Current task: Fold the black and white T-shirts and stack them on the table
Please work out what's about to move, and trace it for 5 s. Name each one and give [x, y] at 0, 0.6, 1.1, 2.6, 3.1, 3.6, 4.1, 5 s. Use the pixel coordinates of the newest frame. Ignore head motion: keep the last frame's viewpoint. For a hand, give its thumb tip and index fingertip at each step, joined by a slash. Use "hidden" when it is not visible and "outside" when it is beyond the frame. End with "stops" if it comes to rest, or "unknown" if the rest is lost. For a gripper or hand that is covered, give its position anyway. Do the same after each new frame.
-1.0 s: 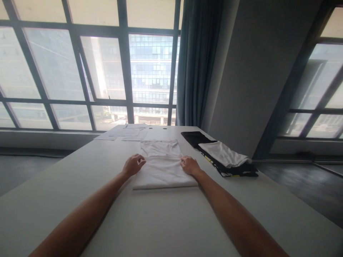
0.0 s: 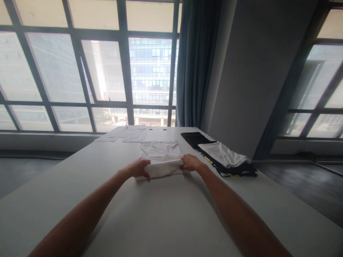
white T-shirt: [161, 161] [165, 161] [165, 165] [164, 169] [161, 164] [159, 166] [159, 161] [193, 129]
left hand: [149, 178]/[149, 169] [140, 161]/[143, 160] [144, 146]/[142, 148] [156, 162]/[150, 158] [149, 157]/[142, 153] [131, 157]/[130, 157] stops
right hand: [182, 169]/[180, 167] [186, 154]/[183, 156] [184, 145]/[184, 147] [176, 159]/[182, 154] [175, 161]/[183, 154] [174, 155]/[178, 150] [175, 143]/[171, 139] [195, 129]/[201, 124]

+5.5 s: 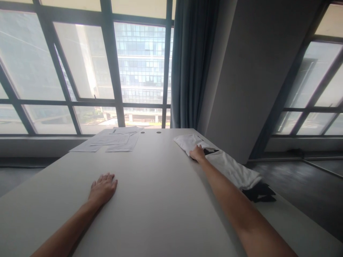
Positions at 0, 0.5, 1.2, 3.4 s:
white T-shirt: [235, 170] [235, 170] [235, 170] [123, 192]
left hand: [115, 180]/[114, 175] [146, 180]/[143, 171] [147, 182]/[144, 173] [121, 223]/[123, 211]

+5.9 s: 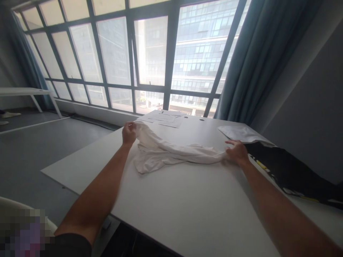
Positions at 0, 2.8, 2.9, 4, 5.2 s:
white T-shirt: [171, 152] [131, 133] [133, 133] [137, 138] [137, 138]
plain black T-shirt: [292, 170] [292, 170] [300, 170] [188, 142] [186, 141]
left hand: [136, 124]/[135, 124] [151, 142]/[148, 140] [152, 153]/[151, 146] [176, 149]/[174, 151] [148, 139]/[149, 137]
right hand: [225, 146]/[223, 142] [248, 154]/[255, 155] [264, 165]/[274, 166] [204, 130]/[203, 131] unknown

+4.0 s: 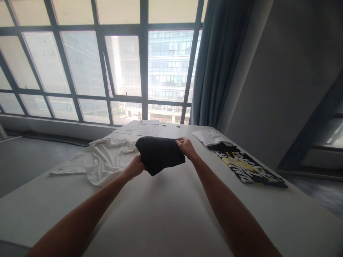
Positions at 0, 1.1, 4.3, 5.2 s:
plain black T-shirt: [160, 153] [159, 152] [115, 170] [115, 149]
left hand: [151, 161]/[150, 163] [122, 155]/[124, 152] unknown

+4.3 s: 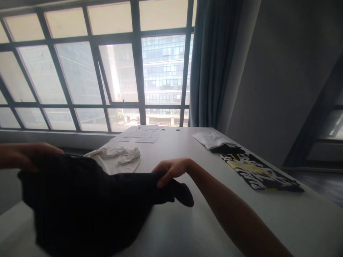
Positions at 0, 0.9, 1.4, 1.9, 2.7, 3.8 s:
plain black T-shirt: [96, 203] [110, 161] [104, 168] [89, 187] stops
black T-shirt with yellow and white print: [256, 171] [256, 171] [255, 168] [177, 162] [170, 191] [157, 179]
right hand: [158, 189]/[153, 187] [194, 158]/[194, 157] [233, 170]/[231, 171] [191, 145]/[189, 146] [166, 178]/[161, 175] [190, 171]/[183, 167]

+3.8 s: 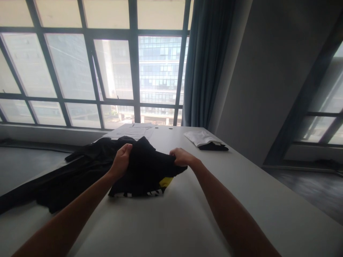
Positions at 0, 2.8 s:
black T-shirt with yellow and white print: [146, 168] [109, 145]
left hand: [133, 144]/[132, 151] [126, 156]/[126, 151]
right hand: [177, 163]/[171, 160] [197, 145]/[198, 142]

